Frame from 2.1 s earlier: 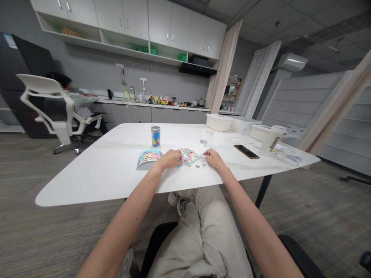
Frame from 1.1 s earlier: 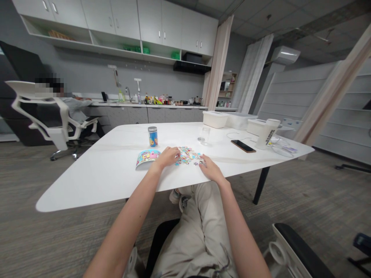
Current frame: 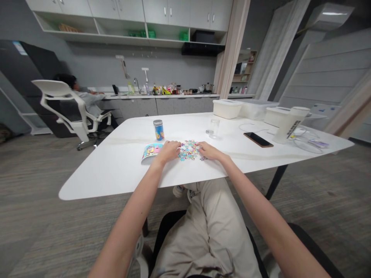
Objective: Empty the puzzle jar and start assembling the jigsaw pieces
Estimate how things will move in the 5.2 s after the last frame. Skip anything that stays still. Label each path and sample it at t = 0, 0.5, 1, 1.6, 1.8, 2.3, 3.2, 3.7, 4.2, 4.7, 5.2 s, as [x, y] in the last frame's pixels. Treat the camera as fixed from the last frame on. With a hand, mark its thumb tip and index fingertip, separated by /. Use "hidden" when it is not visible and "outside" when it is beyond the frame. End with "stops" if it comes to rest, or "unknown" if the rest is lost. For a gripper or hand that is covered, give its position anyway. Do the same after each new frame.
left hand: [178, 149]/[180, 149] [178, 150]/[179, 152] [183, 151]/[184, 151] [185, 146]/[186, 147] [184, 148]/[186, 148] [183, 148]/[185, 147] [183, 148]/[185, 149] [183, 148]/[185, 150] [184, 148]/[187, 147] [186, 145]/[187, 145] [187, 145]/[189, 144]
right hand: [199, 149]/[194, 146] [192, 145]/[190, 145] [192, 146]/[189, 147] [197, 144]/[192, 142] [197, 146]/[193, 144] [197, 144]/[192, 143] [194, 146]/[192, 147] [194, 146]/[191, 147] [193, 146]/[191, 148] [196, 144]/[192, 143] [198, 145]/[195, 142]

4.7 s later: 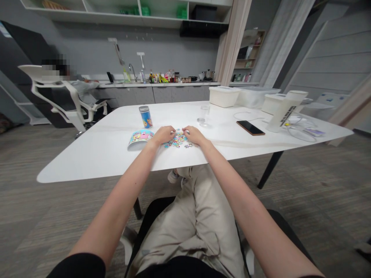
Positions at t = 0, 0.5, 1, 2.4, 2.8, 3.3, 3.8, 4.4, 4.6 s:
left hand: [173, 134]/[175, 133] [175, 134]/[178, 133] [173, 135]/[175, 136] [165, 148]/[173, 144] [166, 148]/[172, 144] [167, 149]/[172, 148] [168, 149]/[175, 146] [168, 149]/[173, 147] [169, 149]/[173, 148]

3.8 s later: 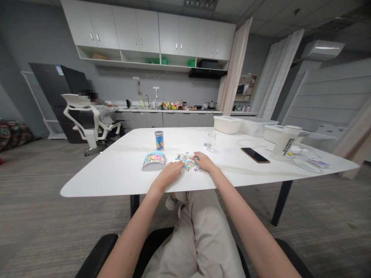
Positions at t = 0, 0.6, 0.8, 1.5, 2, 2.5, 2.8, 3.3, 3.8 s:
right hand: [194, 159]/[192, 159] [195, 158]/[192, 158] [196, 159]/[194, 158] [195, 159]/[193, 160] [198, 158]/[193, 157] [183, 157]/[180, 157] [184, 157]/[181, 156] [188, 154]/[185, 154] [186, 157]/[183, 159]

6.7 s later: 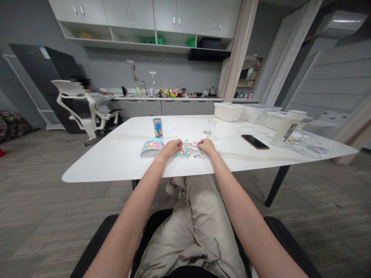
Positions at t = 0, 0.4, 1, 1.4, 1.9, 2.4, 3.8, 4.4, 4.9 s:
left hand: [180, 149]/[182, 147] [178, 147]/[182, 145] [177, 147]/[181, 146] [181, 149]/[182, 147] [179, 146]/[182, 146] [178, 145]/[181, 142] [171, 158]/[172, 156] [169, 158]/[169, 160] [169, 153]/[167, 152]
right hand: [199, 146]/[197, 146] [197, 143]/[197, 143] [200, 145]/[196, 144] [202, 146]/[196, 145] [202, 143]/[196, 142] [202, 154]/[201, 153] [206, 155]/[203, 153] [210, 153]/[206, 152] [205, 152]/[203, 148]

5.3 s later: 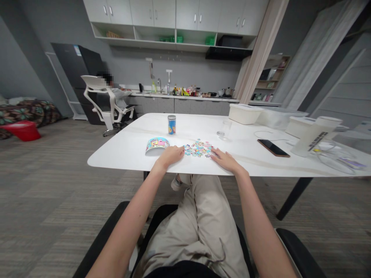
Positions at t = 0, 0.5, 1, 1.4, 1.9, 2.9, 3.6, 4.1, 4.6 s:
left hand: [182, 151]/[182, 152] [184, 153]/[182, 151] [186, 154]/[183, 151] [184, 154]/[183, 152] [183, 153]/[183, 151] [184, 151]/[183, 149] [185, 152]/[185, 149] [183, 152]/[183, 149] [179, 153]/[172, 151]
right hand: [211, 156]/[209, 151] [208, 161]/[207, 152] [202, 159]/[202, 151] [192, 157]/[194, 150] [194, 154]/[191, 152] [203, 154]/[198, 154] [198, 155]/[198, 156] [202, 156]/[197, 156] [202, 154]/[198, 154]

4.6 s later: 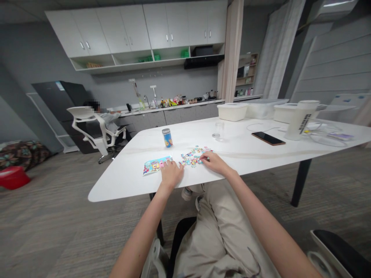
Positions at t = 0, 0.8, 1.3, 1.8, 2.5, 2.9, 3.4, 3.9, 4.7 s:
left hand: [181, 165]/[174, 165] [179, 168]/[174, 168] [180, 168]/[180, 166] [180, 168]/[179, 168] [179, 168]/[176, 167] [179, 168]/[178, 168] [179, 168]/[178, 168] [180, 168]/[179, 169] [183, 169]/[184, 172]

